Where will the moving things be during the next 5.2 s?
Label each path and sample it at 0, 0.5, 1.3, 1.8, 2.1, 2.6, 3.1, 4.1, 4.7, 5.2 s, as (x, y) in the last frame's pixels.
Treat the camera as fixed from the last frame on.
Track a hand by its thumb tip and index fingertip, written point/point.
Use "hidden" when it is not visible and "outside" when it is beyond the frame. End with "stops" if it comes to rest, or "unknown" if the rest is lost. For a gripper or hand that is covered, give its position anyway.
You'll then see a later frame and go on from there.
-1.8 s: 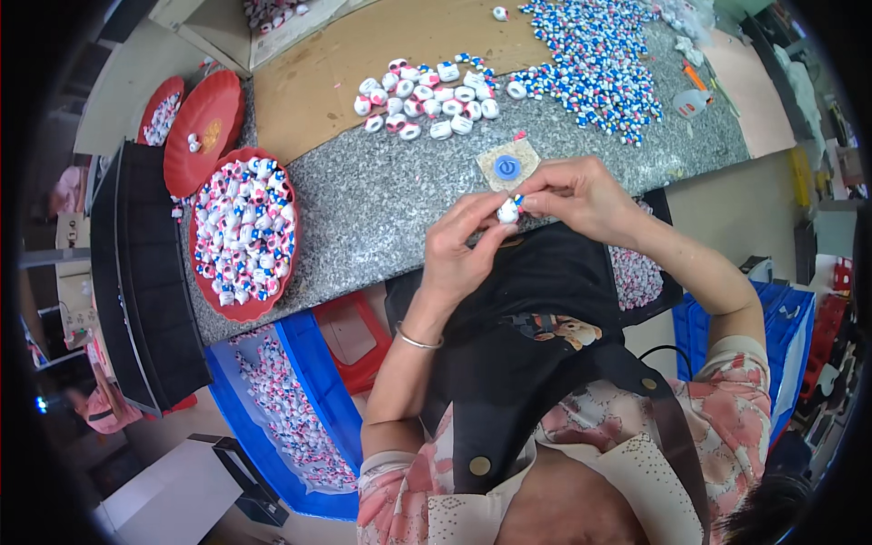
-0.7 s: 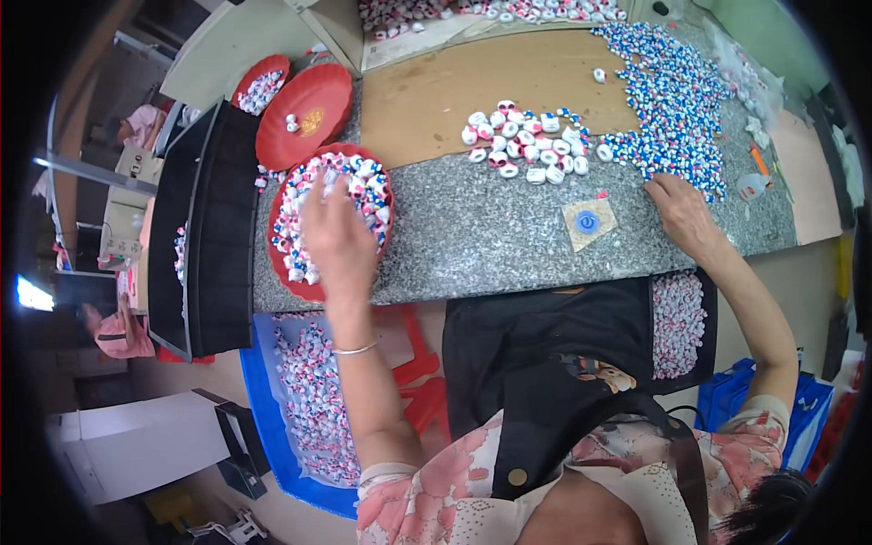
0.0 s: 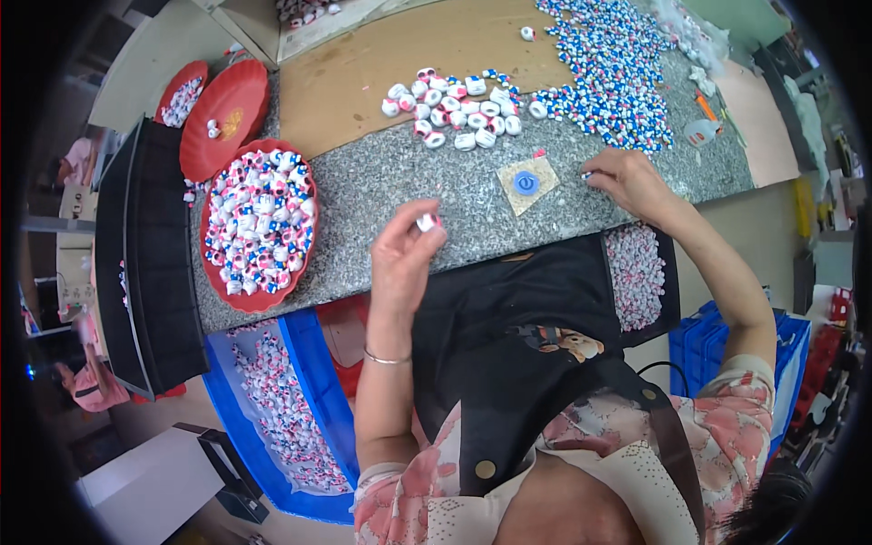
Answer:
white and pink toy head: (428, 222) (470, 224) (506, 211) (519, 231) (456, 216) hidden hidden hidden hidden hidden
white and pink toy head: (435, 139) (435, 139) (435, 139) (435, 139) (435, 139) (435, 139) (446, 171) (467, 237) (473, 235) (457, 223)
small blue and white toy body: (587, 176) (523, 181) (528, 195) (491, 206) (468, 213) hidden hidden hidden hidden hidden
small blue and white toy body: hidden hidden hidden hidden hidden hidden hidden hidden (571, 186) (524, 185)
left hand: (442, 231)/(436, 198) (477, 241)/(468, 205) (512, 224)/(504, 198) (511, 233)/(526, 214) (451, 227)/(453, 204) (251, 219)/(236, 197) (439, 150)/(449, 132) (471, 253)/(467, 219) (478, 253)/(472, 219) (467, 237)/(455, 208)
right hand: (593, 181)/(589, 174) (546, 184)/(533, 176) (535, 197)/(527, 194) (532, 230)/(521, 225) (573, 178)/(566, 170) (592, 140)/(587, 128) (595, 150)/(587, 139) (584, 192)/(576, 183) (579, 194)/(572, 181) (545, 189)/(535, 182)

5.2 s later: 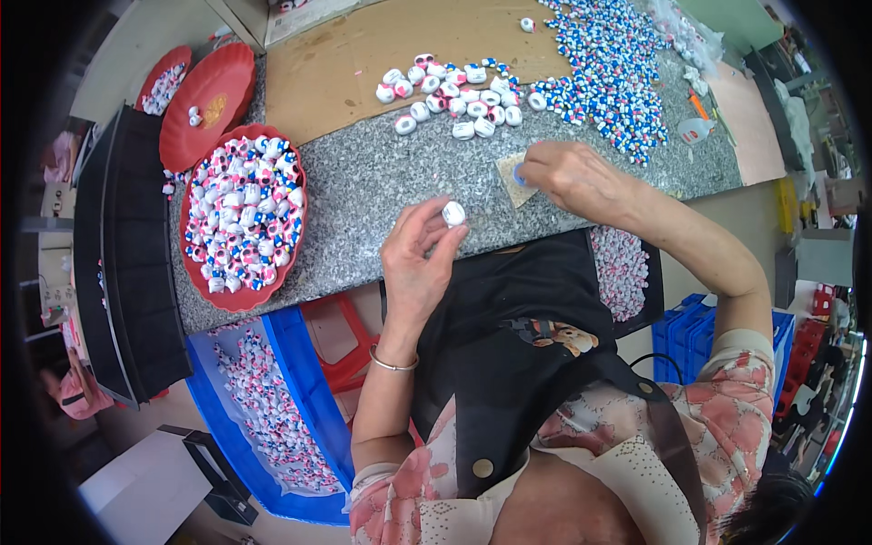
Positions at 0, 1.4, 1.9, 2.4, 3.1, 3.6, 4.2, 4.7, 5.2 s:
white and pink toy head: (454, 214) (268, 195) hidden hidden hidden hidden hidden hidden hidden
white and pink toy head: (405, 124) (405, 124) (406, 124) (436, 219) (461, 210) (523, 208) (497, 219) hidden hidden
small blue and white toy body: (520, 176) (271, 182) hidden hidden hidden hidden hidden hidden hidden
small blue and white toy body: hidden hidden hidden (575, 180) (524, 173) (533, 197) (513, 216) hidden hidden
left hand: (463, 228)/(451, 199) (275, 208)/(265, 181) (398, 138)/(396, 110) (449, 227)/(442, 199) (472, 224)/(458, 192) (522, 221)/(522, 189) (490, 228)/(494, 207) (251, 196)/(239, 170) (416, 124)/(419, 107)
right hand: (542, 180)/(532, 173) (627, 157)/(624, 147) (605, 166)/(598, 155) (577, 187)/(574, 177) (537, 174)/(532, 168) (541, 197)/(530, 195) (563, 213)/(557, 201) (634, 162)/(626, 151) (587, 184)/(583, 175)

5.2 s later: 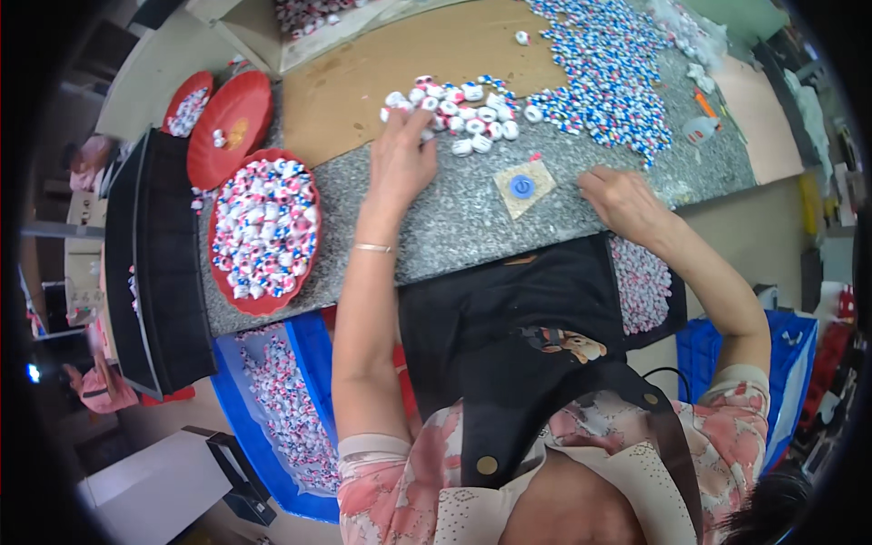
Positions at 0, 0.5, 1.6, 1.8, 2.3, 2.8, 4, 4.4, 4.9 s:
white and pink toy head: (426, 134) (472, 260) (467, 230) (491, 213) (525, 235) (343, 210) hidden hidden hidden
white and pink toy head: (394, 114) (394, 114) (394, 114) (394, 114) (394, 114) (394, 114) (453, 236) (462, 235) (494, 212)
small blue and white toy body: hidden (585, 188) (527, 186) (530, 182) (535, 230) (348, 197) hidden hidden hidden
small blue and white toy body: hidden hidden hidden hidden hidden hidden (586, 174) (527, 186) (528, 180)
left hand: (426, 143)/(427, 126) (476, 272)/(476, 239) (477, 245)/(464, 218) (498, 225)/(486, 201) (521, 240)/(535, 220) (348, 218)/(343, 194) (458, 248)/(453, 222) (459, 249)/(460, 218) (505, 229)/(494, 200)
right hand: (592, 194)/(587, 185) (592, 193)/(583, 184) (541, 188)/(535, 183) (538, 186)/(529, 176) (540, 231)/(533, 227) (603, 155)/(598, 145) (589, 181)/(583, 170) (544, 185)/(537, 181) (542, 186)/(535, 179)

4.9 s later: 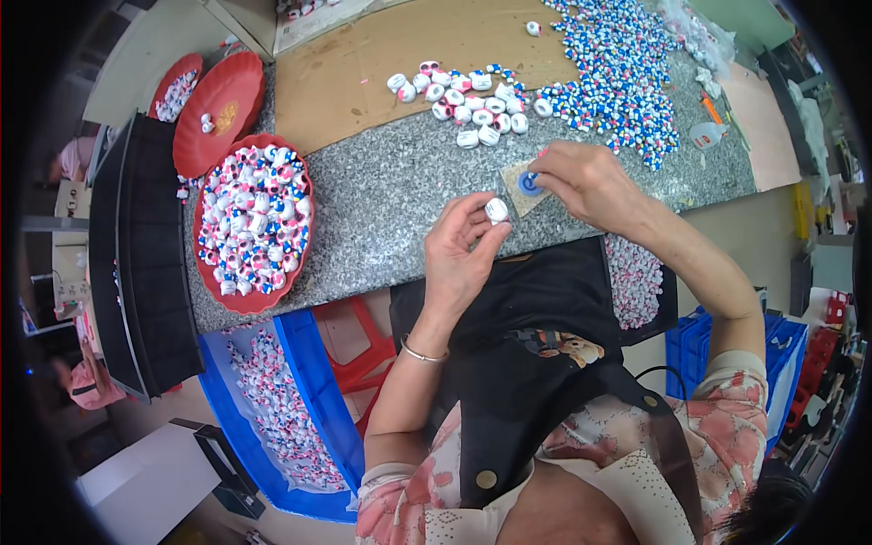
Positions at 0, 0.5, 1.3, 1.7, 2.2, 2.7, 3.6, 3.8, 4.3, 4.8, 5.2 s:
white and pink toy head: (496, 210) (534, 228) hidden hidden hidden hidden hidden hidden hidden hidden hidden
white and pink toy head: (441, 110) (441, 110) (441, 110) (443, 114) (431, 206) (470, 241) (526, 229) (526, 245) (514, 221) hidden hidden
small blue and white toy body: (531, 177) (547, 220) hidden hidden hidden hidden hidden hidden hidden hidden hidden
small blue and white toy body: hidden hidden hidden (577, 171) (586, 179) (526, 180) (538, 217) (539, 246) (530, 220) hidden hidden
left hand: (506, 227)/(495, 197) (530, 239)/(538, 211) (254, 205)/(246, 178) (436, 127)/(429, 108) (436, 217)/(428, 183) (479, 260)/(474, 218) (524, 238)/(524, 208) (521, 243)/(534, 227) (505, 223)/(518, 208) (248, 221)/(234, 198) (400, 111)/(395, 94)
right hand: (546, 184)/(540, 176) (552, 224)/(544, 213) (615, 156)/(609, 145) (585, 176)/(578, 163) (590, 184)/(589, 174) (542, 178)/(538, 175) (544, 223)/(537, 217) (548, 249)/(542, 238) (541, 239)/(527, 217) (589, 131)/(584, 125) (591, 144)/(586, 137)

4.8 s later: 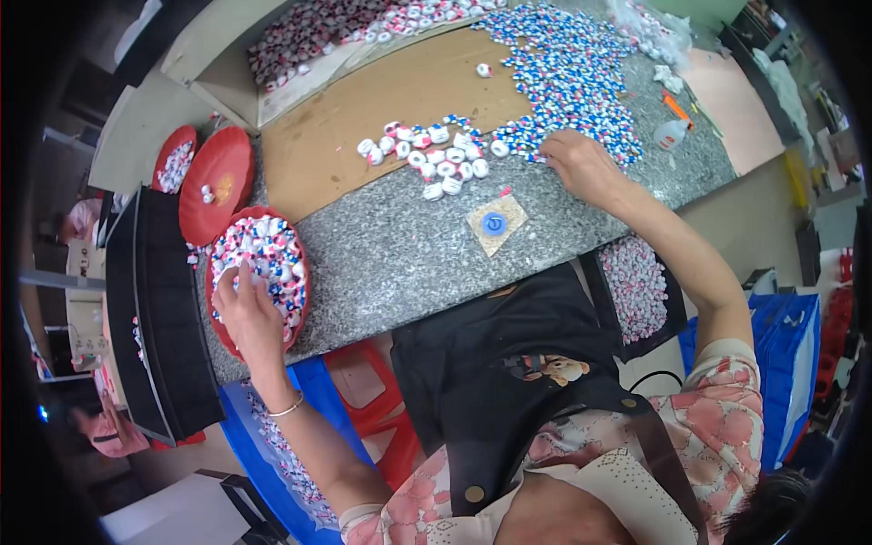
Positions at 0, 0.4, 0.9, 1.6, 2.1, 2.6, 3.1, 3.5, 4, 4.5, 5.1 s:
white and pink toy head: (373, 155) (380, 157) (425, 231) (447, 264) (476, 254) (495, 279) hidden hidden hidden hidden hidden
white and pink toy head: (432, 191) (432, 191) (432, 191) (432, 191) (432, 191) (432, 191) (432, 191) (432, 191) (431, 252) (436, 281) (442, 264)
small blue and white toy body: hidden hidden hidden (499, 222) (498, 226) (505, 274) hidden hidden hidden hidden hidden
small blue and white toy body: hidden hidden hidden hidden hidden hidden hidden hidden (553, 199) (548, 215) (530, 231)
left hand: (255, 282)/(241, 262) (375, 171)/(369, 157) (426, 235)/(424, 208) (459, 280)/(447, 248) (485, 264)/(471, 240) (496, 280)/(511, 265) (282, 270)/(270, 245) (411, 210)/(408, 191) (438, 263)/(436, 234) (445, 294)/(435, 261) (455, 276)/(441, 251)
right hand: (554, 160)/(548, 155) (558, 172)/(552, 166) (570, 207)/(561, 200) (515, 220)/(510, 219) (506, 232)/(498, 225) (511, 280)/(503, 275) (552, 184)/(528, 175) (550, 192)/(541, 181) (559, 206)/(551, 196) (553, 218)/(546, 208) (517, 222)/(507, 219)

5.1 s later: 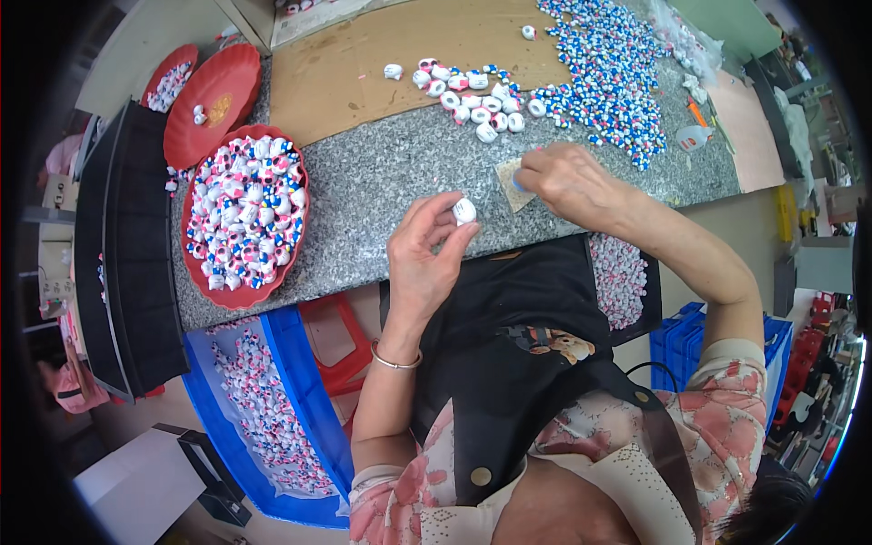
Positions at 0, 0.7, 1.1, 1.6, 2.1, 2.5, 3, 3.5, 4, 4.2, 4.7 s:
white and pink toy head: (465, 211) (517, 219) (510, 242) hidden hidden hidden hidden hidden hidden hidden hidden
white and pink toy head: (421, 78) (421, 78) (421, 78) (421, 78) (421, 78) (421, 78) (424, 79) (455, 242) (497, 204) (517, 211) (517, 226)
small blue and white toy body: (556, 194) (533, 212) hidden hidden hidden hidden hidden hidden hidden hidden hidden
small blue and white toy body: hidden hidden hidden (593, 140) (578, 165) (577, 169) (576, 173) (519, 180) (527, 174) (525, 197) (528, 220)
left hand: (472, 228)/(461, 198) (514, 227)/(522, 199) (511, 242)/(524, 231) (257, 197)/(251, 169) unknown
right hand: (540, 183)/(532, 178) (540, 217)/(530, 207) (528, 245)/(520, 236) (595, 152)/(592, 140) (583, 171)/(576, 161) (584, 179)/(582, 170) (581, 178)/(578, 169) (536, 181)/(533, 178) (535, 182)/(531, 174) (534, 200)/(526, 198) (536, 228)/(528, 220)

